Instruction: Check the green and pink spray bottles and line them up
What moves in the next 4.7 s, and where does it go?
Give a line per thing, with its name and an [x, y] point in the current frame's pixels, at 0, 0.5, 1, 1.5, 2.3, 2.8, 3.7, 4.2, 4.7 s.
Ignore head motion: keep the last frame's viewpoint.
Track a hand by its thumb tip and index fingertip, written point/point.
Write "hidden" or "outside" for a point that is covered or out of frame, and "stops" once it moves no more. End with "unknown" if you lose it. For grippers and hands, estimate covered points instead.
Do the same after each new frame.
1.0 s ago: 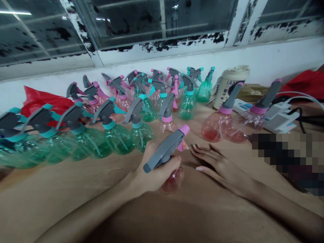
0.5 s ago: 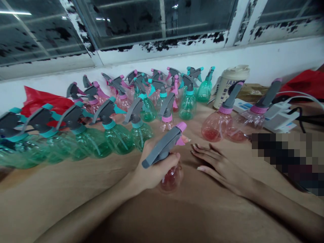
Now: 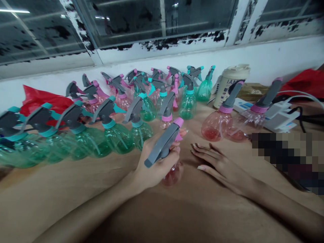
pink spray bottle with grey trigger head: [169, 157] [169, 158] [168, 159] [168, 159] [168, 159] [168, 159] [168, 159] [168, 160] [187, 150]
right hand: [199, 169]/[191, 153] [200, 169]/[192, 153] [199, 169]/[191, 153] [199, 169]/[191, 152] [200, 169]/[191, 153] [200, 169]/[192, 153] [200, 169]/[192, 153] [200, 169]/[191, 151] [191, 189]/[189, 157]

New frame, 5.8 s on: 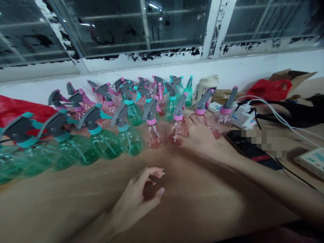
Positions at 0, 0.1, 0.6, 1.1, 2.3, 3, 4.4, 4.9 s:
pink spray bottle with grey trigger head: [199, 115] [199, 115] [198, 116] [197, 118] [172, 166] [163, 159] stops
left hand: [160, 189]/[163, 175] [164, 187]/[168, 174] [176, 166]/[179, 159] [185, 159]/[188, 155] [182, 153]/[183, 152] [176, 147]/[179, 148] [171, 149]/[173, 149] [172, 149]/[174, 151]
right hand: [177, 134]/[181, 121] [176, 133]/[180, 120] [199, 125]/[201, 120] [193, 123]/[203, 113] [195, 163]/[190, 152] [189, 165]/[184, 152] stops

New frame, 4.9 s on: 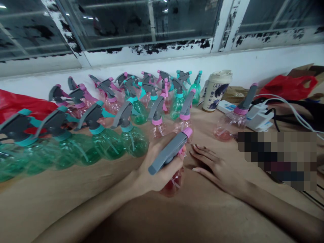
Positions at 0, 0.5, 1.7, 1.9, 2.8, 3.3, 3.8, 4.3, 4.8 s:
left hand: [182, 155]/[185, 157] [180, 154]/[183, 154] [186, 152]/[185, 158] [183, 152]/[187, 152] [184, 152]/[187, 150] [184, 151]/[185, 156] [184, 152]/[189, 148] [183, 152]/[188, 148] [185, 154]/[188, 154]

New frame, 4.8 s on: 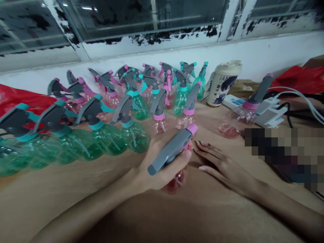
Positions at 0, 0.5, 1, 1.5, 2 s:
pink spray bottle with grey trigger head: [174, 164] [172, 165] [176, 161] [223, 157] [290, 182]
pink spray bottle with grey trigger head: [244, 113] [244, 113] [244, 113] [244, 113] [273, 108]
left hand: [190, 152]/[193, 152] [190, 150]/[190, 154] [194, 154]/[196, 144] [259, 151]/[250, 131] [263, 135]/[250, 111]
right hand: [202, 168]/[195, 150] [202, 168]/[195, 149] [203, 173]/[196, 148] [210, 192]/[213, 151] [278, 206]/[284, 166]

